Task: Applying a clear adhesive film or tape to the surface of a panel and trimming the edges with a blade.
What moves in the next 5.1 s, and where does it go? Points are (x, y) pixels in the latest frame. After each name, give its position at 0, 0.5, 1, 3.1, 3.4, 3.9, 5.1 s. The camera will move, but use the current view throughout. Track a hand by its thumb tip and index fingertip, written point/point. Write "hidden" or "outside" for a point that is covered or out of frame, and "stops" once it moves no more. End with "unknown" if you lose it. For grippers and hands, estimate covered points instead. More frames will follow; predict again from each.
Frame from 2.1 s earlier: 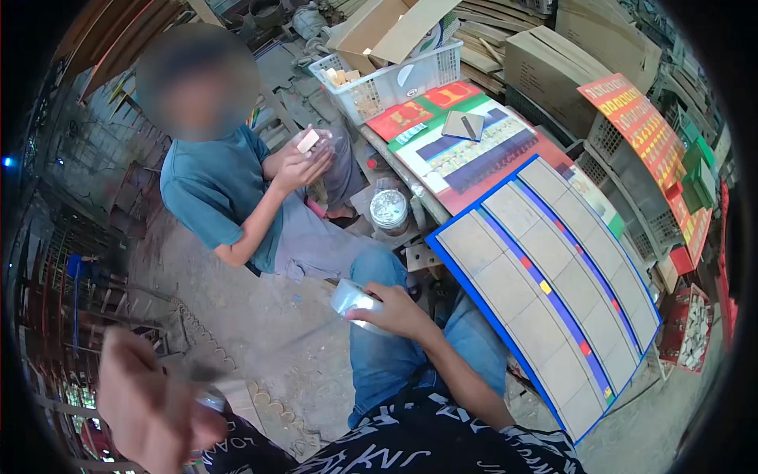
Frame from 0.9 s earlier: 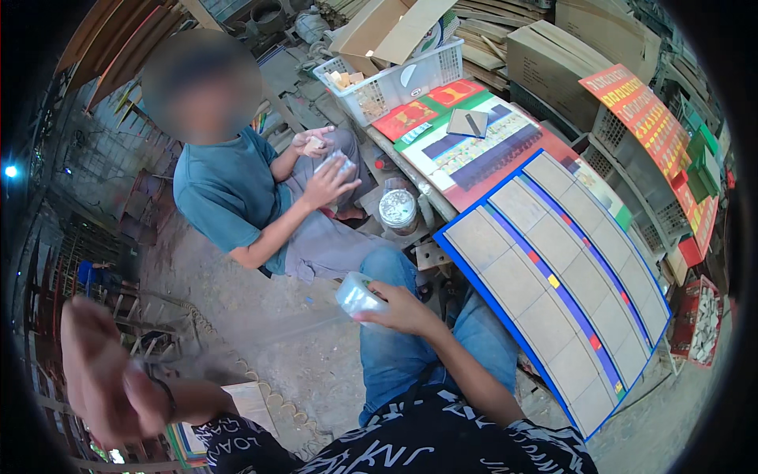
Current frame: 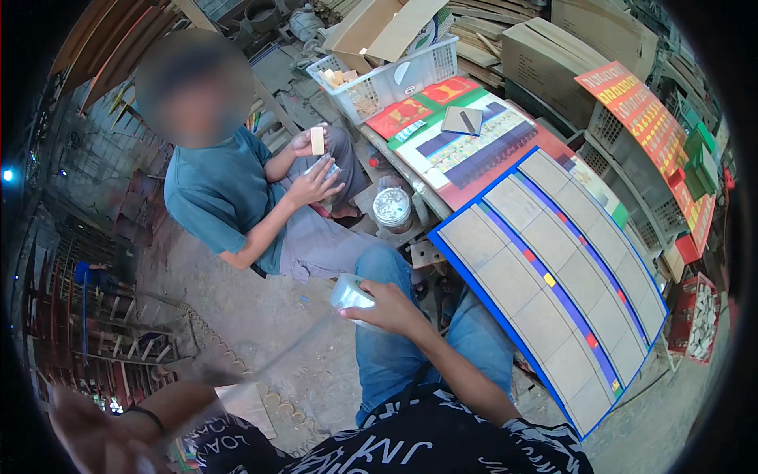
roll of clear tape: (352, 297) (372, 309) (378, 327) (404, 315) (468, 318) (592, 344) (568, 408)
left hand: (93, 413)/(67, 370) (74, 298)/(75, 291) (63, 335)/(53, 296) (78, 320)/(77, 308) (134, 308)/(135, 299) (231, 245)/(239, 234) (292, 153)/(302, 128)
right hand: (345, 313)/(361, 289) (369, 328)/(379, 300) (402, 307)/(402, 303) (420, 306)/(431, 279) (492, 315)/(510, 288) (613, 347)/(638, 329) (579, 394)/(586, 379)

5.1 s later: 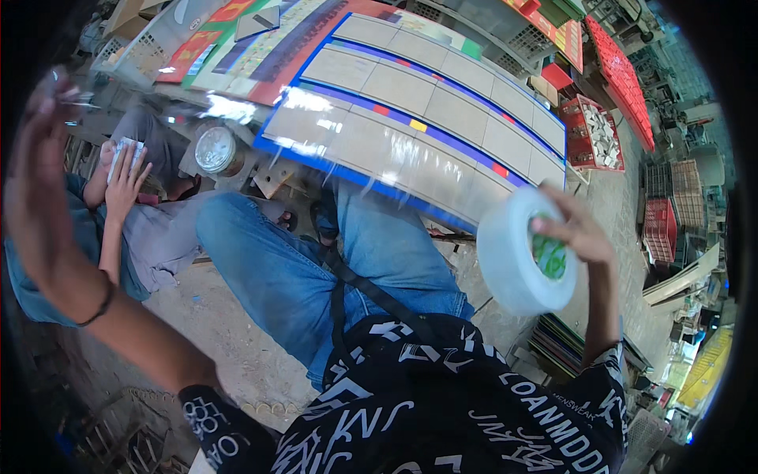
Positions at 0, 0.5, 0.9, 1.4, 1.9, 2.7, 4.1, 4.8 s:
roll of clear tape: (528, 251) (450, 286) (459, 260) (532, 217) (579, 223) (611, 272) (585, 282) (582, 281)
right hand: (532, 231)/(528, 213) (429, 278)/(404, 262) (380, 264)/(365, 232) (575, 278)/(549, 227) (598, 283)/(607, 231) (618, 287)/(625, 275) (593, 265)/(599, 278) (591, 267)/(598, 280)

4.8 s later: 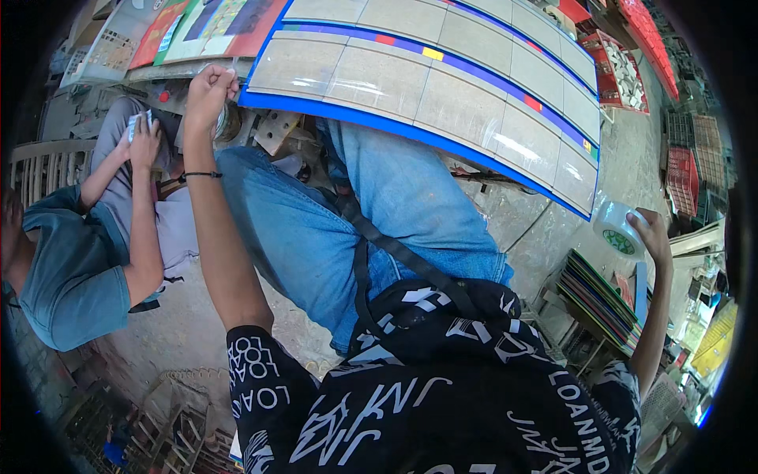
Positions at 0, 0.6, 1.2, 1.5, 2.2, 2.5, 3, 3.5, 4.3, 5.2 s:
roll of clear tape: (619, 230) (618, 229) (616, 229) (615, 227) (614, 226) (613, 227) (611, 227) (607, 229) (595, 214) hidden
left hand: (233, 70)/(233, 75) (235, 72)/(235, 77) (227, 73)/(229, 79) (222, 76)/(223, 81) (217, 77)/(220, 82) (220, 75)/(222, 82) (220, 75)/(221, 83) (244, 73)/(249, 79) (241, 72)/(246, 78) (252, 64)/(253, 80)
right hand: (629, 215)/(635, 229) (628, 215)/(634, 229) (624, 215)/(627, 224) (620, 213)/(623, 222) (618, 213)/(621, 219) unknown

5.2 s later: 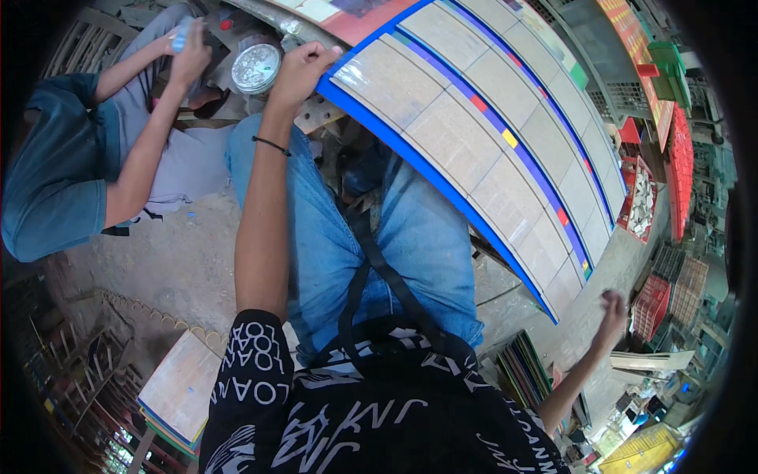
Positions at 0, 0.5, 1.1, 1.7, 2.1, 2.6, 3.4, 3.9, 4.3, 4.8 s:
right hand: (611, 293)/(605, 290) (409, 105)/(411, 99) (445, 145)/(441, 136) (343, 78)/(344, 69) (454, 164)/(452, 151) (339, 129)/(352, 73) (368, 152)/(388, 87) (437, 215)/(449, 154) (389, 174)/(394, 113) (333, 129)/(338, 74)

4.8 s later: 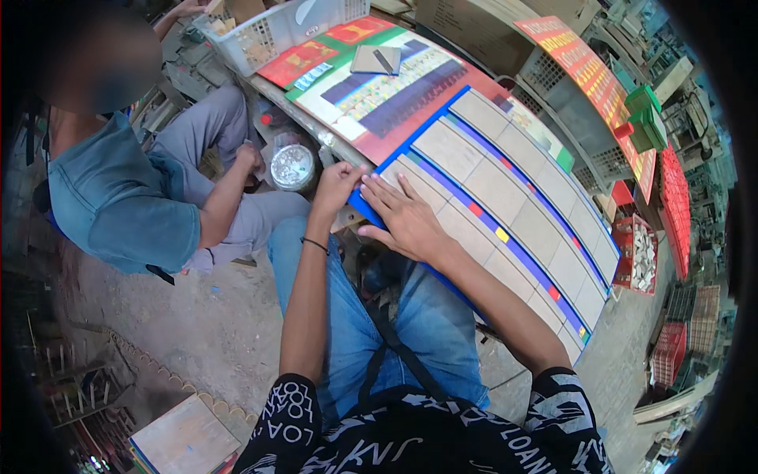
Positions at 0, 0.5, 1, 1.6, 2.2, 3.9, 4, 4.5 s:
left hand: (364, 168)/(359, 181) (360, 119)/(357, 121) (353, 90)/(356, 81) (410, 254)/(415, 222) (407, 251)/(416, 220) (411, 230)/(411, 222) stops
right hand: (362, 233)/(367, 187) (436, 283)/(440, 233) (430, 290)/(434, 237) (423, 272)/(425, 222) (485, 331)/(491, 286) (497, 328)/(501, 292) (489, 319)/(493, 282) (450, 302)/(453, 256)

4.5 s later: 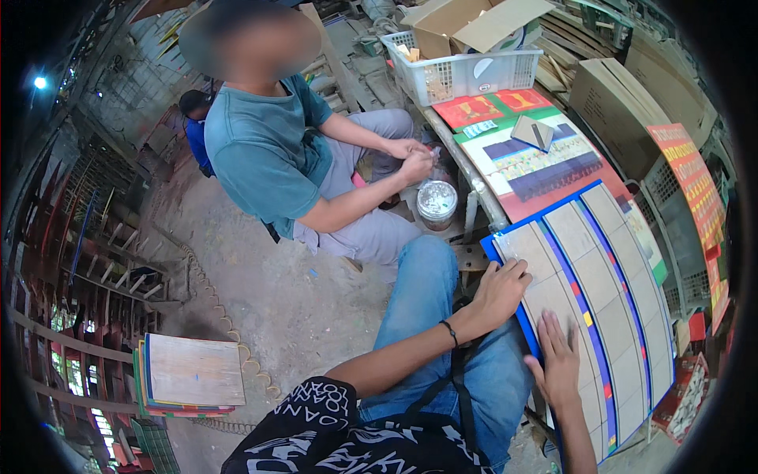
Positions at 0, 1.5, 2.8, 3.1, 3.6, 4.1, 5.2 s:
left hand: (520, 288)/(523, 283) (513, 279)/(513, 268) (517, 276)/(515, 262) (523, 275)/(521, 263) (518, 282)/(519, 273) (536, 311)/(543, 301) (452, 231)/(445, 236)
right hand: (524, 359)/(544, 320) (547, 430)/(572, 396) (537, 438)/(571, 415) outside (550, 454)/(570, 436) (559, 445)/(566, 439) (523, 215)/(521, 208)

